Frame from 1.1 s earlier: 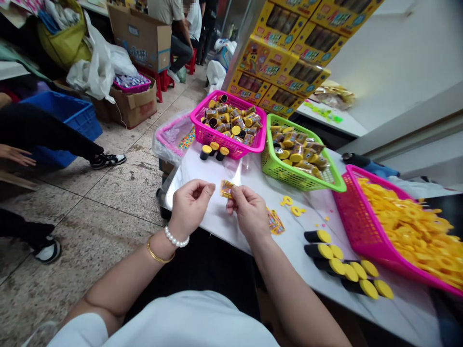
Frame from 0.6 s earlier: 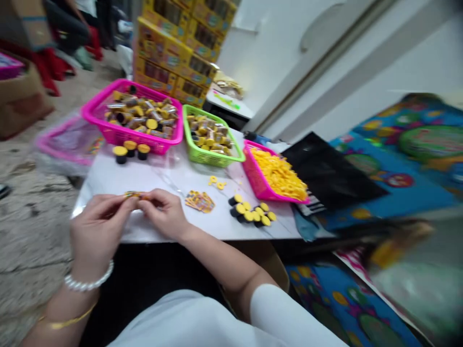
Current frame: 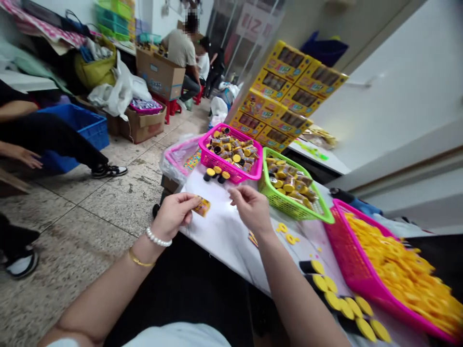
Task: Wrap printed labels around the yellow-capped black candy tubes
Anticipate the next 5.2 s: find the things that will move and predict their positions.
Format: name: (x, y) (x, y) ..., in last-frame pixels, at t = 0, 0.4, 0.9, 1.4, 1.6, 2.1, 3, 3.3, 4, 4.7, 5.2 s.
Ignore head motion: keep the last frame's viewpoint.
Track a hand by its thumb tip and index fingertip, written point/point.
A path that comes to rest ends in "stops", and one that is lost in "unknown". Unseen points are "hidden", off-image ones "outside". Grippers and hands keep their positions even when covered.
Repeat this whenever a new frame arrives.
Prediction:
yellow-capped black candy tube: (209, 174) (210, 177) (226, 191) (225, 196) (224, 195) (222, 204) (225, 212) (224, 211) hidden hidden hidden
yellow printed label sleeve: (202, 206) (199, 196) (210, 193) (210, 194) (218, 194) (219, 203) (223, 212) (222, 211) hidden hidden hidden
yellow printed label sleeve: hidden hidden hidden hidden hidden hidden hidden hidden hidden (256, 220) (225, 204)
left hand: (207, 200)/(202, 205) (194, 193)/(195, 195) (205, 191)/(204, 193) (209, 189)/(205, 194) (210, 190)/(207, 192) (227, 207)/(221, 200) (228, 200)/(221, 208) (228, 199)/(220, 212) (231, 208)/(222, 202) (242, 212)/(232, 213) (219, 197)/(215, 200)
right hand: (228, 191)/(226, 196) (209, 179)/(211, 173) (226, 192)/(232, 190) (222, 200)/(235, 196) (224, 201)/(237, 194) (226, 210)/(225, 201) (229, 218)/(230, 207) (228, 216)/(229, 209) (282, 186)/(290, 175) (257, 219)/(256, 222) (227, 200)/(228, 208)

